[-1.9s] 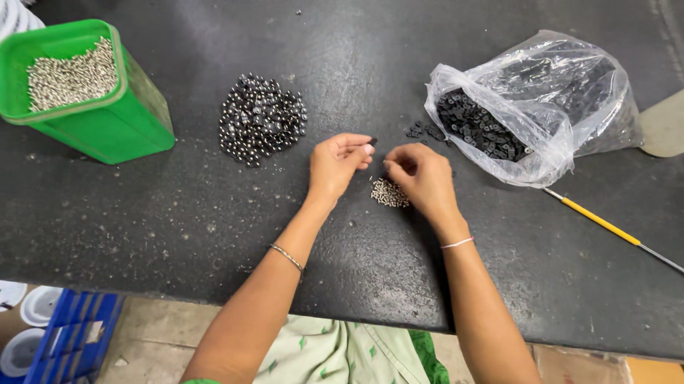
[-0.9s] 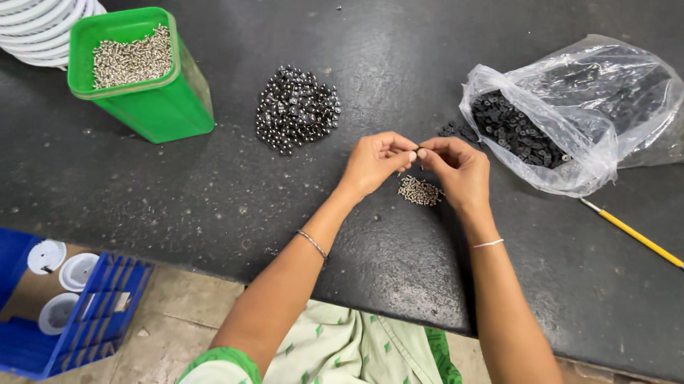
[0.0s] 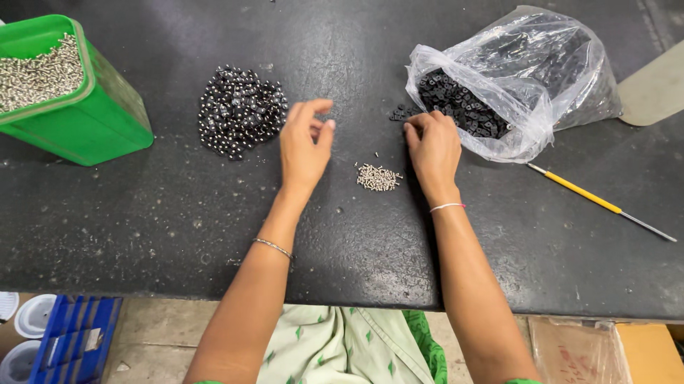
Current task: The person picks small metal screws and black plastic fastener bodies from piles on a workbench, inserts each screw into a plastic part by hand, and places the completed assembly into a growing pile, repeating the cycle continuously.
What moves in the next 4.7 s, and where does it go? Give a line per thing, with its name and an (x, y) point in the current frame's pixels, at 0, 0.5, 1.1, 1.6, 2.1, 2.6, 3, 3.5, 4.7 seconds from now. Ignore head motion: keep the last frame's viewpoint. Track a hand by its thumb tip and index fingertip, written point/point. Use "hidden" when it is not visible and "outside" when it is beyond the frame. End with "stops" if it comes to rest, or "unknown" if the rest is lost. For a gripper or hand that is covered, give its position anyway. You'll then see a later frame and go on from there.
small black plastic fastener body: hidden (365, 133) (357, 130) (357, 129) (361, 132) (364, 134) (371, 138) (336, 113) (366, 131)
small silver screw: hidden hidden hidden hidden (375, 130) (367, 134) (372, 138) (338, 112) hidden
left hand: (330, 122)/(328, 101) (360, 137)/(361, 123) (354, 135)/(355, 125) (354, 134)/(355, 124) (356, 137)/(355, 129) (360, 138)/(359, 131) (366, 143)/(369, 136) (332, 116)/(331, 113) (364, 139)/(362, 133)
right hand: (405, 126)/(409, 123) (382, 149)/(383, 138) (383, 150)/(383, 143) (381, 156)/(377, 145) (383, 136)/(383, 127) (371, 138)/(373, 132) (378, 142)/(378, 134) (358, 167)/(363, 160) (375, 131)/(376, 127)

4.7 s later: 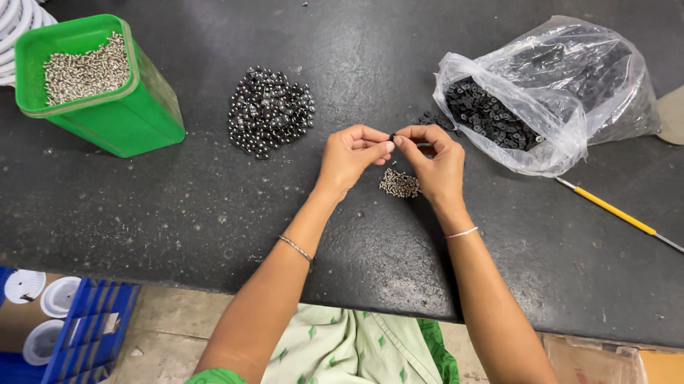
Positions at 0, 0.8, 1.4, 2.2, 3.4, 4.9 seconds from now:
small black plastic fastener body: (391, 138) (333, 106) hidden hidden hidden hidden
left hand: (389, 146)/(387, 140) (333, 114)/(329, 107) (293, 115)/(274, 95) (323, 110)/(313, 95) (327, 119)/(323, 110) (347, 124)/(348, 120)
right hand: (401, 138)/(402, 135) (429, 128)/(428, 120) (449, 145)/(453, 137) (459, 194)/(474, 155) (440, 136)/(445, 116) (439, 137)/(438, 128)

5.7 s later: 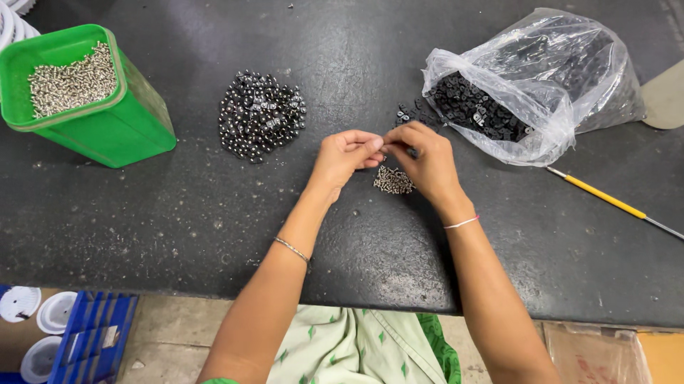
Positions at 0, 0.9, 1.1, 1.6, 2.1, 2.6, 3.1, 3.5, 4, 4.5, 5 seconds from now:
small black plastic fastener body: (383, 144) (376, 139) (378, 140) (384, 145) (368, 129) (369, 133) (384, 139) (385, 144) (392, 147) hidden hidden
small silver screw: hidden (381, 143) (381, 140) (385, 145) (369, 129) hidden hidden hidden hidden hidden hidden
left hand: (375, 143)/(379, 141) (371, 145)/(370, 138) (373, 145)/(373, 138) (379, 148)/(381, 141) (364, 132)/(364, 126) (371, 139)/(374, 125) (379, 147)/(377, 141) (381, 151)/(381, 144) (391, 153)/(391, 146) (274, 114)/(267, 97) (339, 127)/(342, 115)
right hand: (388, 148)/(388, 140) (387, 148)/(389, 140) (386, 146)/(389, 137) (392, 146)/(392, 141) (406, 165)/(402, 155) (401, 173)/(397, 165) (395, 144)/(398, 138) (393, 144)/(397, 139) (397, 144)/(398, 140) (414, 155)/(414, 146) (412, 147)/(415, 139)

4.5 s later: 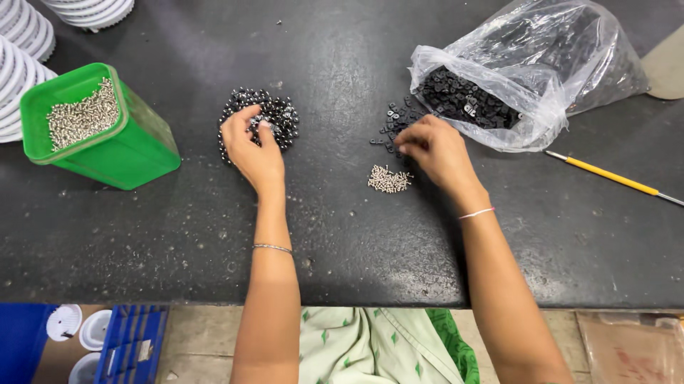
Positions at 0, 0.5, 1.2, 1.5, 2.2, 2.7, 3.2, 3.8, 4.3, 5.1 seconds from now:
small black plastic fastener body: hidden hidden (380, 152) (375, 152) (376, 146) (352, 132) (363, 135) (374, 141) (377, 144) (352, 130)
left hand: (265, 124)/(257, 108) (327, 130)/(328, 118) (375, 155)/(375, 145) (367, 155)/(372, 149) (374, 147)/(376, 142) (348, 134)/(351, 130) (360, 140)/(362, 132) (370, 145)/(369, 138) (373, 147)/(373, 140) (354, 134)/(354, 130)
right hand: (404, 149)/(402, 141) (401, 142)/(403, 133) (389, 157)/(389, 150) (409, 187)/(406, 195) (389, 143)/(388, 149) (427, 127)/(419, 119) (403, 153)/(399, 142) (382, 142)/(384, 135) (384, 145)/(383, 136) (402, 159)/(403, 148)

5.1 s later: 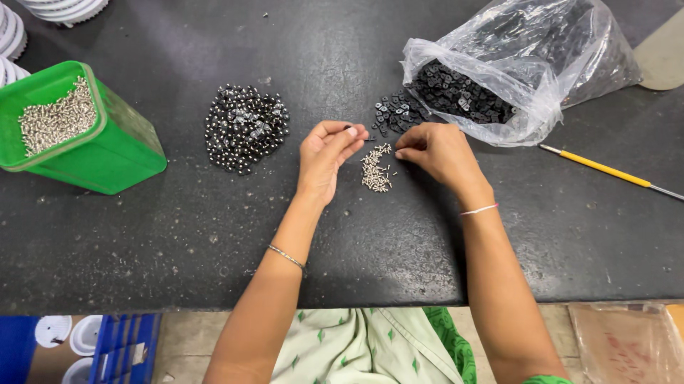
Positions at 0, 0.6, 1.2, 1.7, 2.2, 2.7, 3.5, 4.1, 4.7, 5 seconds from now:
small black plastic fastener body: (348, 127) (363, 130) (373, 138) (377, 142) (379, 144) hidden hidden hidden hidden hidden
small black plastic fastener body: hidden hidden hidden hidden hidden hidden hidden (375, 143) (359, 135) (365, 137)
left hand: (351, 131)/(350, 127) (361, 137)/(363, 128) (371, 144)/(370, 139) (373, 147)/(372, 143) (378, 147)/(377, 144) (246, 125)/(242, 118) (335, 130)/(334, 119) (372, 145)/(371, 137) (353, 135)/(357, 129) (360, 141)/(361, 133)
right hand: (400, 155)/(401, 144) (396, 154)/(398, 148) (383, 138)/(380, 132) (384, 144)/(381, 135) (386, 142)/(385, 136) (428, 113)/(427, 107) (387, 139)/(392, 133) (387, 148)/(387, 140) (401, 151)/(396, 141) (392, 143)/(393, 136)

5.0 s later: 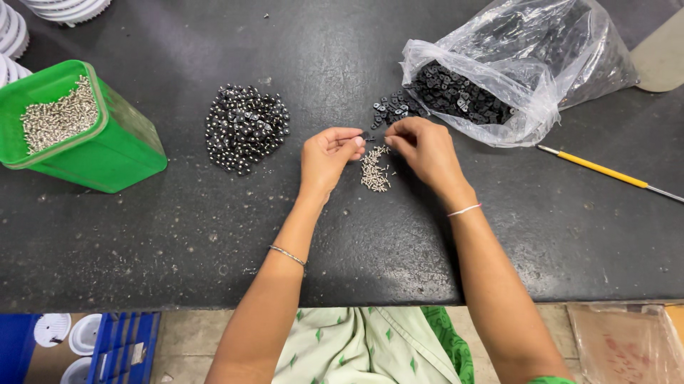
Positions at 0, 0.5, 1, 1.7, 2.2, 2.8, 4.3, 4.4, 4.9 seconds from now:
small silver screw: hidden hidden hidden (383, 150) (373, 131) (372, 136) hidden hidden hidden
left hand: (359, 140)/(360, 132) (364, 141)/(365, 134) (370, 144)/(370, 135) (353, 135)/(356, 127) (361, 140)/(362, 136) (367, 143)/(367, 139) (270, 125)/(264, 113) (300, 125)/(299, 113) (359, 149)/(360, 134)
right hand: (391, 142)/(392, 135) (376, 139)/(379, 134) (379, 137)/(379, 131) (392, 152)/(388, 145) (381, 135)/(380, 128) (377, 138)/(378, 132) (392, 141)/(392, 132) (380, 143)/(381, 135) (370, 143)/(370, 136)

